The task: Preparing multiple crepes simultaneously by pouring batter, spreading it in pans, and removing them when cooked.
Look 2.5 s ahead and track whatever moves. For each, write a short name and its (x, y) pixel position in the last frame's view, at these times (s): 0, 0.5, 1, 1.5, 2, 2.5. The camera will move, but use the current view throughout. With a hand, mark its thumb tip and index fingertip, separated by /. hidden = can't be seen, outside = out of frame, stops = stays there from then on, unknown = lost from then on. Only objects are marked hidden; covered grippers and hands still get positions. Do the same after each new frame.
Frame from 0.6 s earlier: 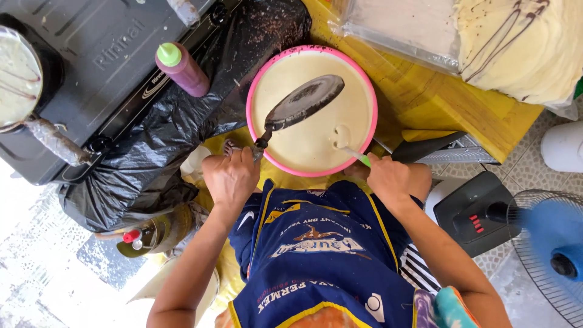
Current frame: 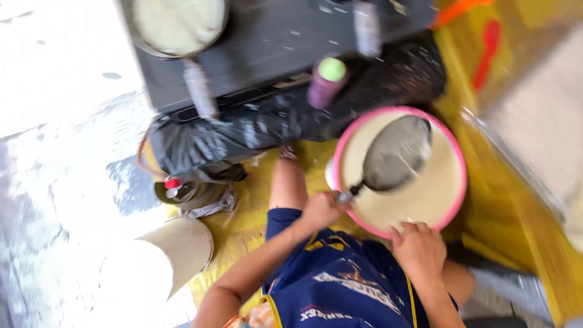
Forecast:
small black crepe pan with wrapped handle: (396, 153) (375, 102) outside (199, 2) (232, 9) (265, 16)
small black crepe pan with wrapped handle: (179, 22) (177, 4) outside outside outside (500, 56)
left hand: (352, 205)/(340, 206) (318, 175)/(318, 183) (191, 70)/(204, 84) (202, 61)/(221, 82) unknown
right hand: (391, 230)/(403, 225) (172, 60)/(169, 66) (436, 121)/(406, 97) outside outside (517, 149)/(490, 164)

